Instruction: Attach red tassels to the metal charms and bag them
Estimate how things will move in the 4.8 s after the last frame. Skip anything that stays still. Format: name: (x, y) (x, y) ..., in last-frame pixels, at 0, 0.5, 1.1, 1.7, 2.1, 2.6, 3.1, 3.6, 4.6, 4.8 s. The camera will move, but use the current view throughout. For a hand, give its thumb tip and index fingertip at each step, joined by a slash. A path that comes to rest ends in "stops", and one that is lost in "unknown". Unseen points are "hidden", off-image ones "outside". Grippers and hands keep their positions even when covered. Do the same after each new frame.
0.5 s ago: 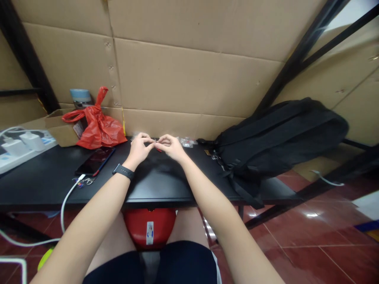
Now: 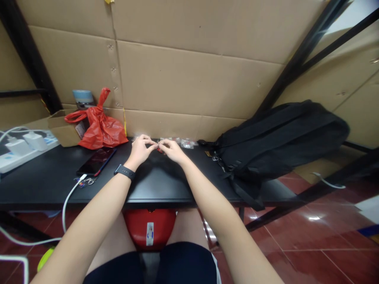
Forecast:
round silver metal charm: (159, 145) (160, 146) (160, 146) (160, 144) (155, 147) (153, 154) (150, 151) (150, 148) (150, 143) (150, 143)
round silver metal charm: hidden hidden hidden hidden hidden hidden hidden (172, 152) (160, 143) (159, 144)
left hand: (156, 145)/(157, 145) (157, 146)/(157, 147) (158, 145)/(158, 146) (162, 149)/(162, 139) (158, 152)/(158, 147) (154, 153)/(155, 156) (148, 152)/(150, 157) (159, 156)/(163, 152) (159, 147)/(157, 144) (158, 146)/(156, 142)
right hand: (157, 145)/(159, 150) (158, 146)/(160, 150) (159, 145)/(161, 149) (160, 146)/(161, 149) (161, 147)/(161, 150) (165, 153)/(165, 149) (165, 156)/(164, 151) (169, 158)/(168, 151) (160, 149)/(160, 141) (159, 150)/(159, 141)

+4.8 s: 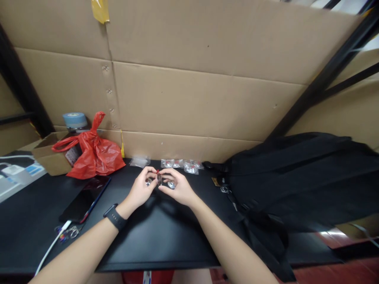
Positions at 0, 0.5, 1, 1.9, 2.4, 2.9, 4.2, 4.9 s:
round silver metal charm: (149, 182) (149, 182) (149, 182) (147, 187) (150, 182) (157, 180) (168, 177) (168, 182)
round silver metal charm: (160, 179) (159, 179) (161, 179) (158, 194) (159, 193) (161, 183) (168, 178) (169, 185)
small clear plastic bag: hidden hidden hidden hidden hidden hidden (147, 169) (158, 199)
left hand: (158, 180)/(156, 173) (156, 180)/(155, 174) (156, 181)/(157, 178) (146, 184)/(149, 188) (145, 179)/(146, 184) (156, 180)/(157, 183) (138, 167)/(142, 164) (156, 203)/(160, 202)
right hand: (159, 188)/(160, 175) (157, 188)/(161, 177) (158, 187)/(164, 177) (164, 193)/(164, 195) (163, 193)/(161, 195) (160, 179)/(161, 181) (162, 184)/(163, 174) (165, 191)/(163, 183)

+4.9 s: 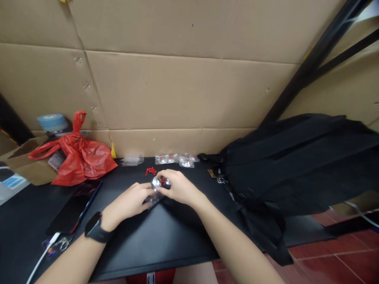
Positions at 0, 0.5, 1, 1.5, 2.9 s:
round silver metal charm: (161, 181) (162, 190) (162, 199) (155, 184) (154, 183)
round silver metal charm: (163, 183) (163, 191) (164, 199) (156, 185) (156, 183)
small clear plastic bag: (154, 198) (157, 193) (155, 193) (153, 194) (153, 183)
left hand: (152, 203)/(156, 202) (150, 219)/(164, 208) (149, 231)/(165, 211) (143, 219)/(159, 210) (145, 182)/(145, 183)
right hand: (159, 190)/(156, 182) (173, 213)/(173, 201) (169, 203)/(161, 199) (155, 187)/(158, 184) (159, 183)/(154, 177)

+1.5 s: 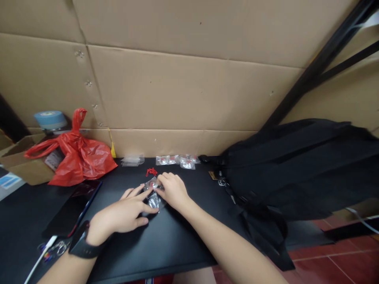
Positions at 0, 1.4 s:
small clear plastic bag: (154, 196) (154, 184)
left hand: (144, 222)/(160, 213) (146, 183)/(146, 184)
right hand: (155, 189)/(159, 185) (160, 184)/(155, 178)

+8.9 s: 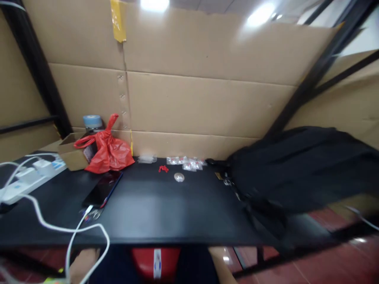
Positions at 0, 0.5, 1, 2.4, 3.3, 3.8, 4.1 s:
round silver metal charm: (179, 177) (179, 177) (179, 177) (180, 170) (174, 168) stops
small red tassel: hidden hidden hidden (162, 166) (170, 167) stops

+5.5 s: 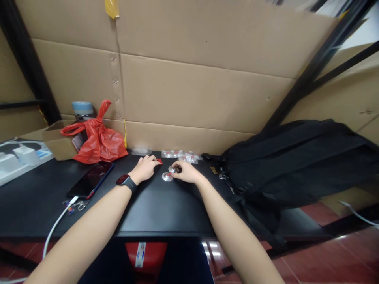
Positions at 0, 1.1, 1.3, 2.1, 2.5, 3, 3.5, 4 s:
round silver metal charm: (175, 169) (171, 159) (169, 160) (167, 158) (168, 158) (168, 159) stops
left hand: (153, 166)/(162, 164) (163, 161)/(164, 158) (165, 160)/(166, 162) (165, 160)/(165, 160) (164, 160)/(165, 161) (165, 159)/(166, 159) (168, 159)/(168, 159) (169, 162)/(169, 157)
right hand: (173, 175)/(171, 169) (170, 165)/(173, 158) (168, 166)/(171, 156) (166, 165)/(169, 155) (166, 166)/(168, 156) (166, 165)/(169, 157) (170, 155)/(169, 162) (170, 161)/(171, 166)

